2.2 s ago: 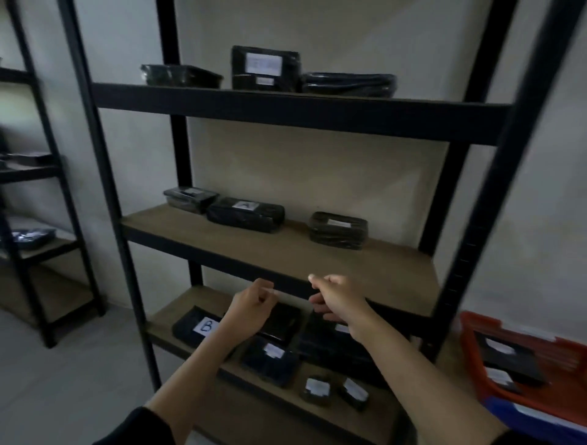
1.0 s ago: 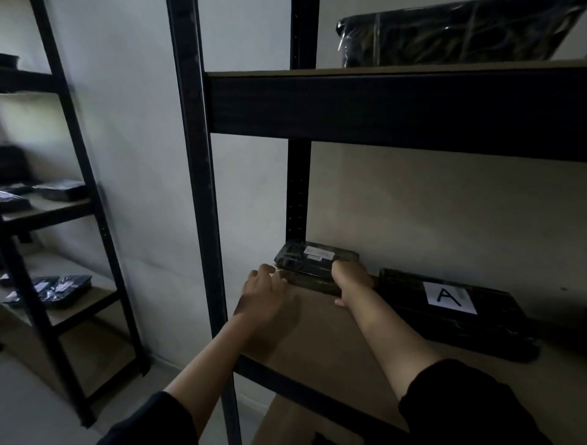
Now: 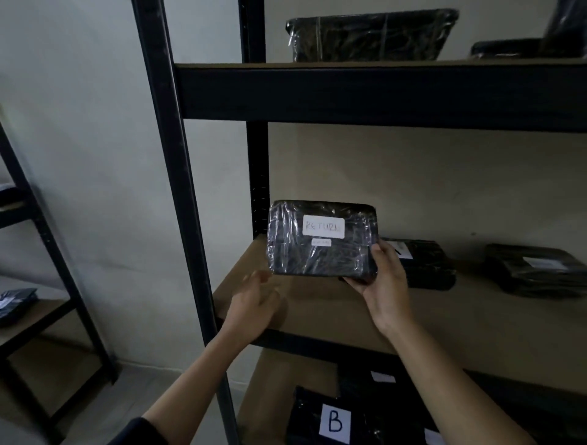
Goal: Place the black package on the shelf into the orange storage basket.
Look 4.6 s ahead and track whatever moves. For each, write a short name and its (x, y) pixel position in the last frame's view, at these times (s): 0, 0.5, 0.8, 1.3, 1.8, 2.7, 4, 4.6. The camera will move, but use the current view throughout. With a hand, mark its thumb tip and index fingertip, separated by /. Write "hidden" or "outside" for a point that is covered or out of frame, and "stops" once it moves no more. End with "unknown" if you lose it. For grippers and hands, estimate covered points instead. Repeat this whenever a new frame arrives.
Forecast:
grey-black wrapped package with RETURN label: (322, 239) (456, 336) outside outside outside outside stops
left hand: (274, 290)/(272, 277) (387, 355)/(400, 349) outside outside outside outside outside outside
right hand: (370, 247)/(366, 240) (541, 365)/(505, 346) outside unknown

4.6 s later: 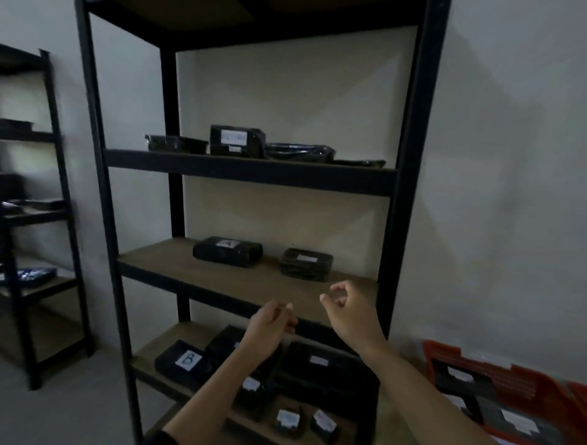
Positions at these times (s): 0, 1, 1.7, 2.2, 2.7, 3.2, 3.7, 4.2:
flat black package with RETURN label: (300, 152) (299, 154) (291, 129) (309, 157) (389, 325) (569, 432) outside outside
left hand: (290, 306)/(295, 313) (261, 136)/(263, 140) (264, 139)/(263, 140) (255, 175)/(271, 184) (341, 315)/(361, 332) (512, 406)/(517, 420) outside outside
right hand: (322, 291)/(329, 287) (317, 144)/(324, 154) (319, 140)/(329, 129) (345, 144)/(346, 151) (440, 329)/(441, 333) outside outside outside

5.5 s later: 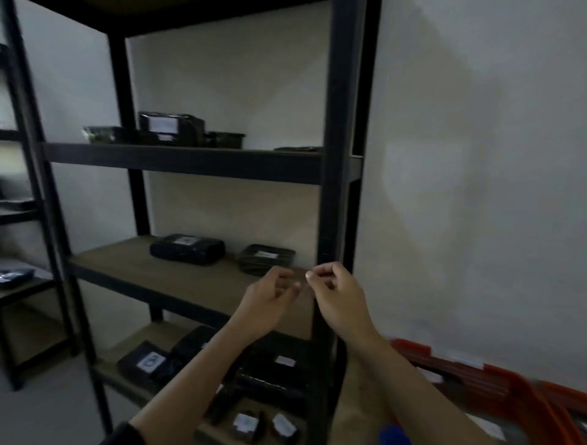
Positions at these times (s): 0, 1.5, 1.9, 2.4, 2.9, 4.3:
small thick black package with RETURN label: (172, 129) (149, 125) (132, 147) (224, 321) outside outside
left hand: (300, 281)/(298, 271) (122, 138)/(131, 131) (112, 184)/(124, 173) (208, 335)/(210, 337) (449, 422)/(461, 423) outside/(584, 421)
right hand: (307, 272)/(310, 274) (159, 109)/(175, 125) (140, 122)/(168, 141) (260, 301)/(255, 309) outside/(571, 436) outside

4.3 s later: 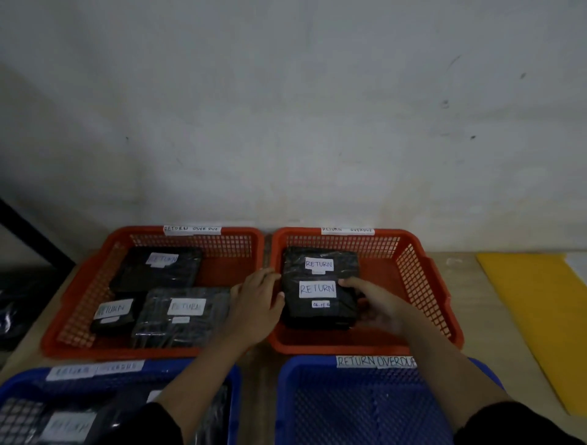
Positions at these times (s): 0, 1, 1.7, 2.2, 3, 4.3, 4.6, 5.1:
small thick black package with RETURN label: (319, 299) (314, 310) stops
left hand: (282, 287)/(281, 268) (200, 287)/(190, 261) unknown
right hand: (338, 285)/(343, 291) (243, 253)/(259, 249) unknown

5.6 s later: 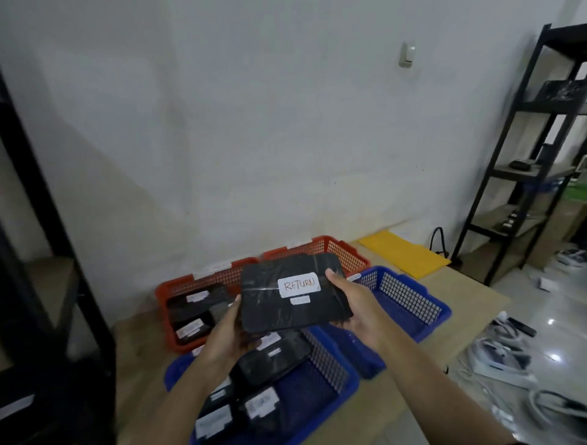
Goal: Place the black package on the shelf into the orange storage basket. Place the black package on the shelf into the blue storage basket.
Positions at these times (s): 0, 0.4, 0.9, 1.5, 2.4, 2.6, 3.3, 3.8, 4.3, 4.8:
black package with red-lettered RETURN label: (294, 293) (337, 262) (342, 245) (330, 258) stops
left hand: (242, 297)/(264, 302) (302, 263)/(312, 271) (311, 249)/(317, 253) (320, 248)/(323, 251) (281, 243)/(288, 245) (255, 246)/(263, 249) outside unknown
right hand: (323, 273)/(320, 283) (354, 248)/(353, 257) (352, 233)/(354, 242) (339, 259)/(340, 274) (300, 235)/(304, 239) (278, 237)/(278, 241) outside unknown

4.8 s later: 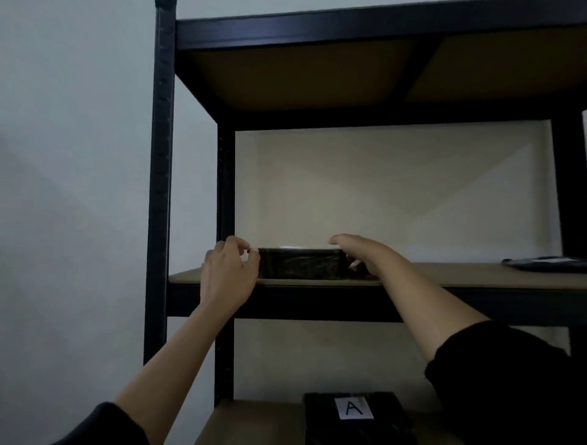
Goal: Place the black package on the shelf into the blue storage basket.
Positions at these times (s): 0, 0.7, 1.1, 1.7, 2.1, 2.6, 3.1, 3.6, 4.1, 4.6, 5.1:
glossy black package with RETURN label: (301, 262) (304, 243) (306, 241) (495, 381) outside outside outside outside outside outside outside
left hand: (253, 246)/(249, 244) (241, 252)/(241, 243) (243, 255)/(244, 248) (396, 422)/(398, 414) outside outside outside outside outside outside outside
right hand: (331, 243)/(329, 253) (341, 241)/(346, 226) (339, 234)/(344, 229) (568, 360)/(548, 358) outside outside outside outside outside outside outside

